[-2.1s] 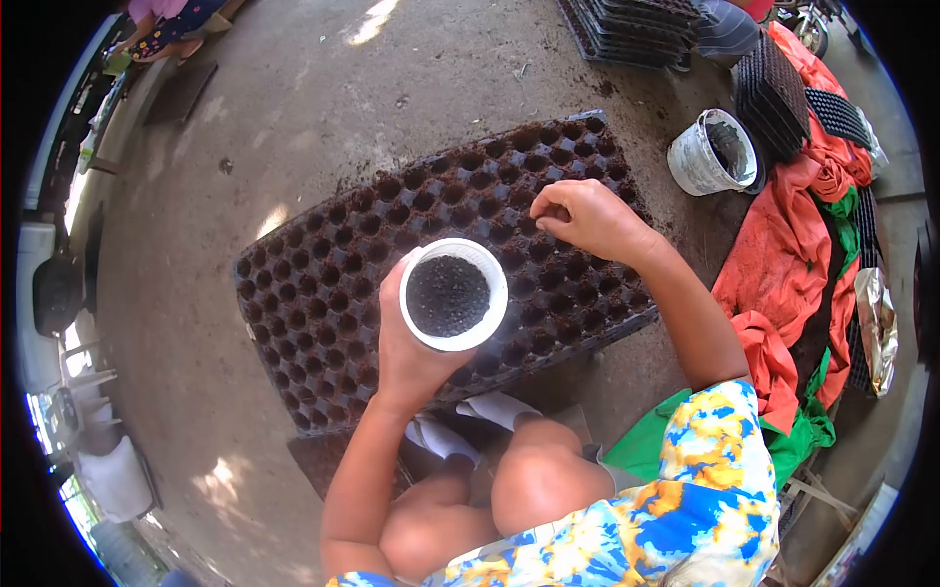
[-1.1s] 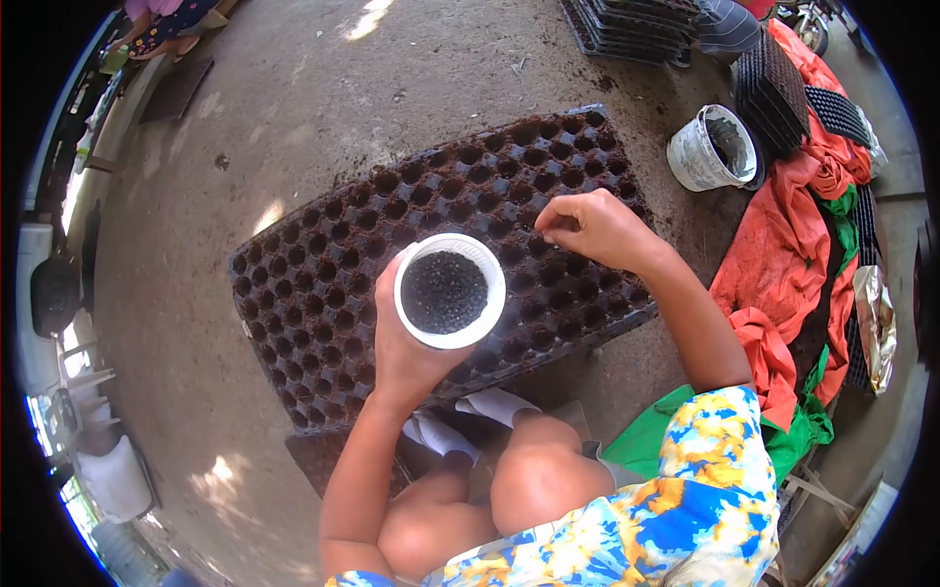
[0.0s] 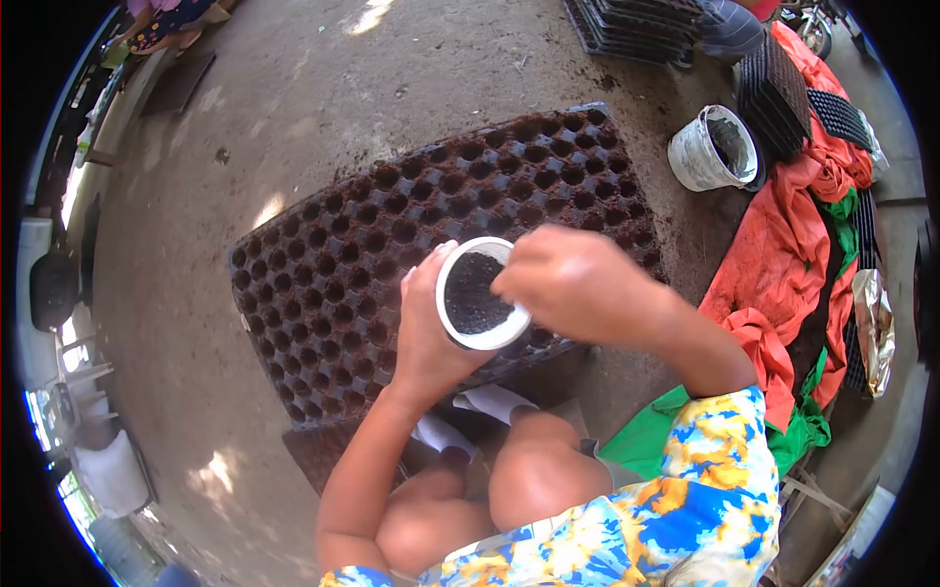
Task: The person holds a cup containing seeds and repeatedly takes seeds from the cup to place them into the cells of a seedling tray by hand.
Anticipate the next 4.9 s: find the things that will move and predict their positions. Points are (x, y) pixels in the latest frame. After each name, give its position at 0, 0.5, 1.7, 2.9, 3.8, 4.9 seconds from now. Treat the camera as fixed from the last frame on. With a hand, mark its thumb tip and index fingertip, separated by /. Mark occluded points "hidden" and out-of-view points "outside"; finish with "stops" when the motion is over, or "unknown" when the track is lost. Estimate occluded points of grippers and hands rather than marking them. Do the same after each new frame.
white plastic cup of seeds: (483, 293) (454, 288) (469, 290) (463, 290) (475, 294) (528, 308)
left hand: (509, 331)/(450, 248) (484, 329)/(409, 244) (495, 327)/(430, 249) (492, 332)/(419, 246) (503, 333)/(437, 250) (547, 349)/(511, 259)
right hand: (526, 297)/(512, 289) (549, 248)/(545, 241) (560, 268)/(555, 259) (576, 305)/(567, 293) (591, 287)/(590, 274) (518, 307)/(508, 305)

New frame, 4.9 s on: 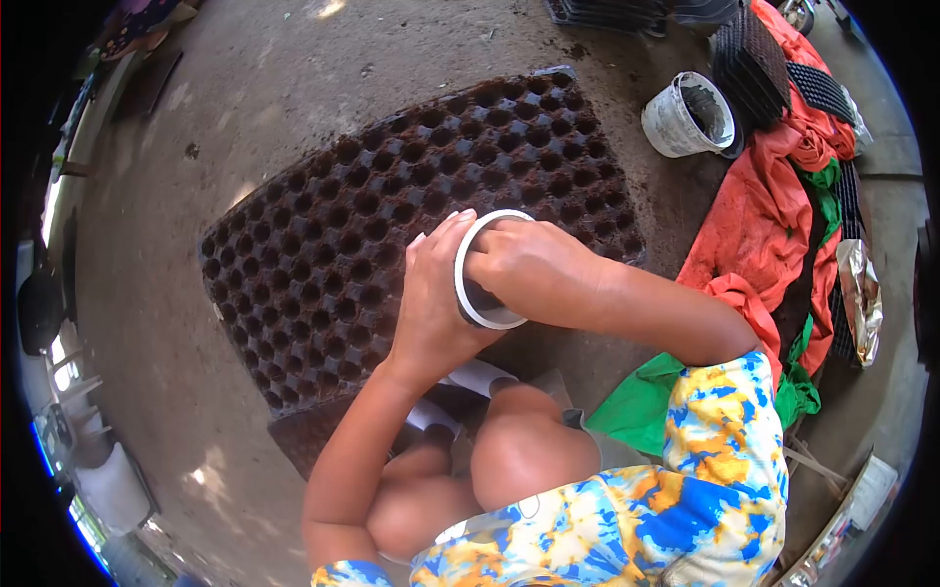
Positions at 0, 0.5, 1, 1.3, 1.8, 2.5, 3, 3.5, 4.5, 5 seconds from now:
white plastic cup of seeds: (493, 270) (443, 259) (448, 261) (499, 278) (459, 265) (447, 264) (447, 265) (461, 268) (487, 265) (455, 256)
left hand: (517, 313)/(472, 219) (466, 299)/(400, 214) (469, 303)/(402, 214) (520, 319)/(475, 226) (482, 306)/(419, 220) (474, 306)/(406, 219) (474, 307)/(406, 220) (482, 308)/(420, 219) (507, 305)/(455, 214) (483, 298)/(416, 210)
right hand: (484, 270)/(472, 268) (569, 253)/(564, 247) (575, 272)/(571, 264) (514, 298)/(497, 283) (575, 273)/(564, 265) (569, 282)/(557, 273) (554, 295)/(544, 284) (559, 278)/(553, 263) (535, 248)/(531, 237) (547, 213)/(541, 202)

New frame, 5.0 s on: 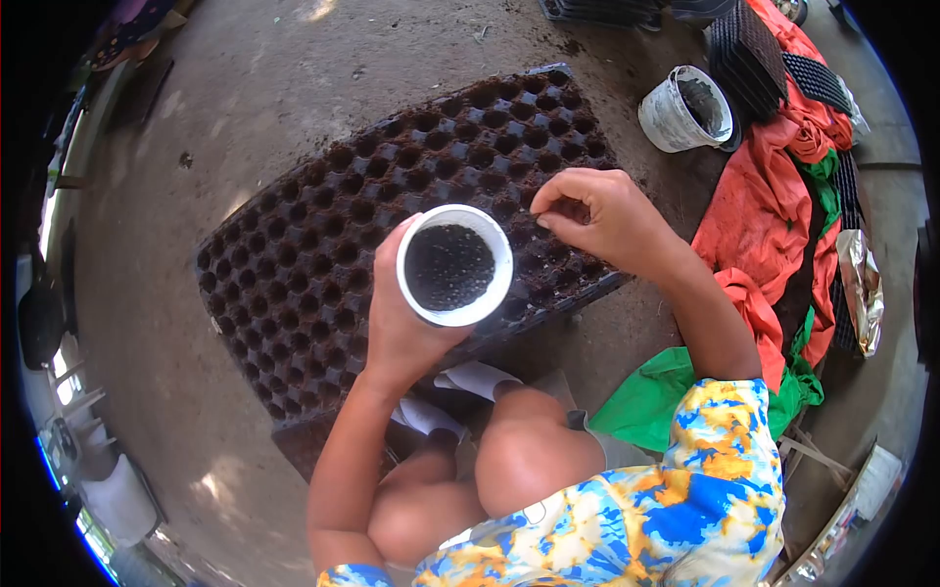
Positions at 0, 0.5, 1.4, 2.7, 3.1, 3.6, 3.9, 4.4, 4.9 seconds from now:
white plastic cup of seeds: (454, 266) (446, 265) (427, 261) (435, 261) (433, 260) (431, 262) (430, 261) (473, 264) (443, 260)
left hand: (484, 307)/(412, 219) (475, 308)/(400, 222) (459, 303)/(377, 219) (464, 303)/(385, 218) (462, 304)/(383, 219) (463, 304)/(382, 220) (464, 302)/(382, 220) (500, 312)/(436, 217) (473, 307)/(395, 216)
right hand: (547, 219)/(540, 208) (566, 220)/(559, 211) (548, 197)/(539, 184) (524, 169)/(519, 159) (530, 169)/(518, 160) (544, 184)/(525, 179) (543, 186)/(521, 182) (489, 292)/(464, 273) (516, 142)/(508, 134)

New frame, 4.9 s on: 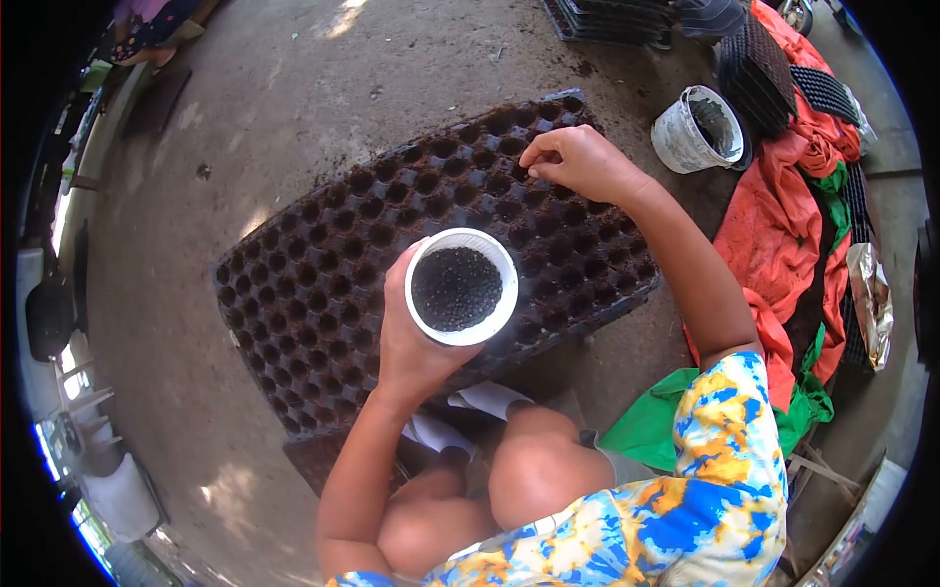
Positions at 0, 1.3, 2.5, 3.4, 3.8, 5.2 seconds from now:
white plastic cup of seeds: (461, 286) (479, 283) (456, 275) (439, 282) (440, 281) (458, 284)
left hand: (489, 332)/(416, 243) (507, 329)/(445, 240) (497, 316)/(419, 234) (472, 321)/(394, 241) (472, 321)/(396, 240) (489, 327)/(413, 241)
right hand: (532, 170)/(524, 161) (469, 302)/(457, 292) (461, 279)/(443, 268) (508, 108)/(503, 102) (527, 108)/(525, 103) (530, 144)/(520, 136)

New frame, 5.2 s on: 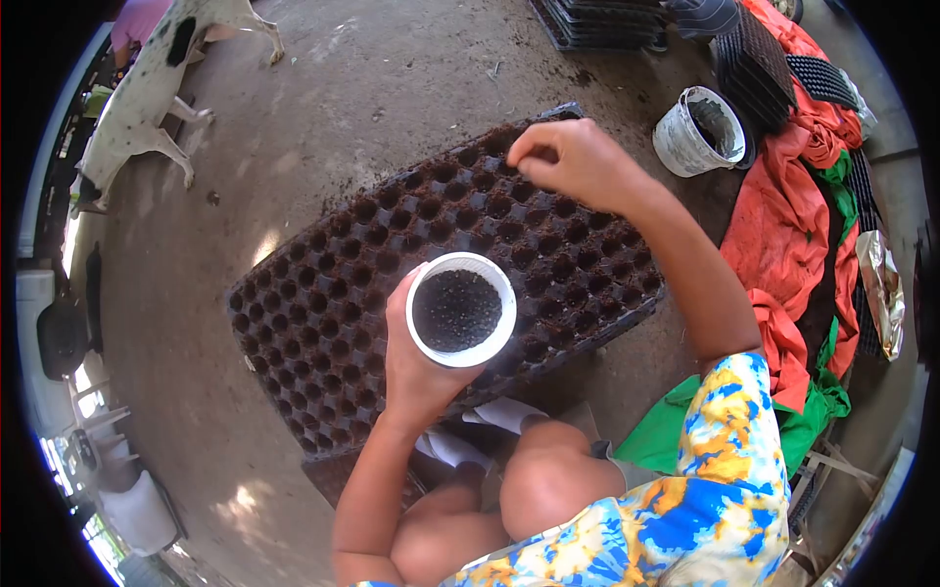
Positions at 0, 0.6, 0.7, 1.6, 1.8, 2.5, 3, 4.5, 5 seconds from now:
white plastic cup of seeds: (461, 310) (457, 309) (456, 309) (468, 312) (474, 310) (478, 314) (498, 321) (471, 318) (473, 318)
right hand: (525, 167)/(515, 159) (544, 154)/(534, 145) (551, 164)/(544, 158) (560, 183)/(556, 175) (563, 199)/(562, 192) (559, 206)/(557, 202) (512, 335)/(503, 327) (586, 231)/(575, 219) (585, 229)/(576, 217)

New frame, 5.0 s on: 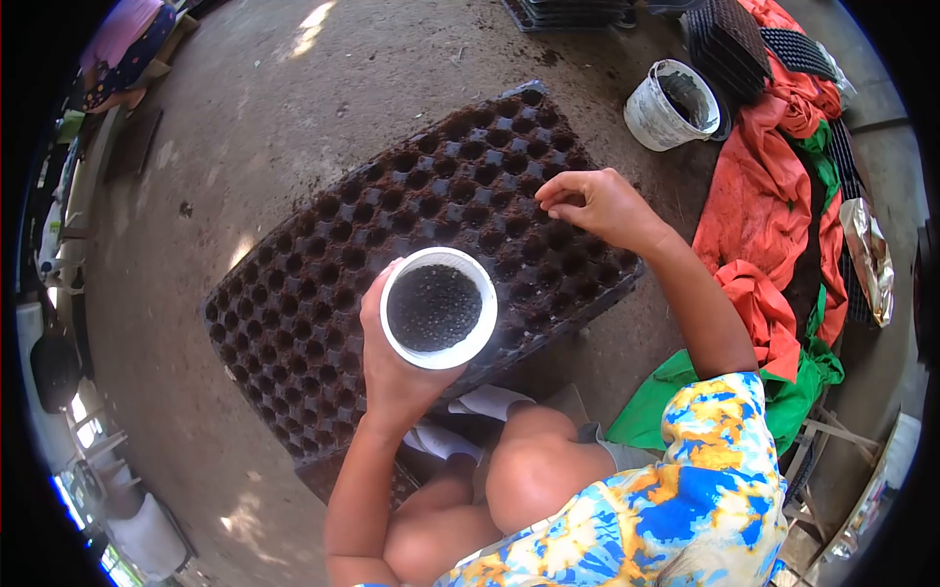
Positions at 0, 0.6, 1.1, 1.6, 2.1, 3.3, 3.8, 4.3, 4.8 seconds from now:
white plastic cup of seeds: (439, 308) (487, 315) (507, 319) (488, 289) (463, 290) (531, 289) (518, 282) (521, 282) (526, 282)
left hand: (471, 345)/(387, 267) (511, 350)/(453, 266) (528, 357)/(466, 274) (522, 333)/(437, 245) (521, 340)/(402, 251) (571, 328)/(487, 247) (558, 318)/(466, 248) (559, 318)/(472, 248) (566, 319)/(477, 246)
right hand: (553, 208)/(543, 196) (497, 318)/(484, 311) (544, 312)/(531, 305) (576, 237)/(567, 228) (566, 240)/(564, 233) (529, 309)/(513, 303) (581, 260)/(569, 250) (583, 262)/(568, 252) (583, 263)/(578, 260)

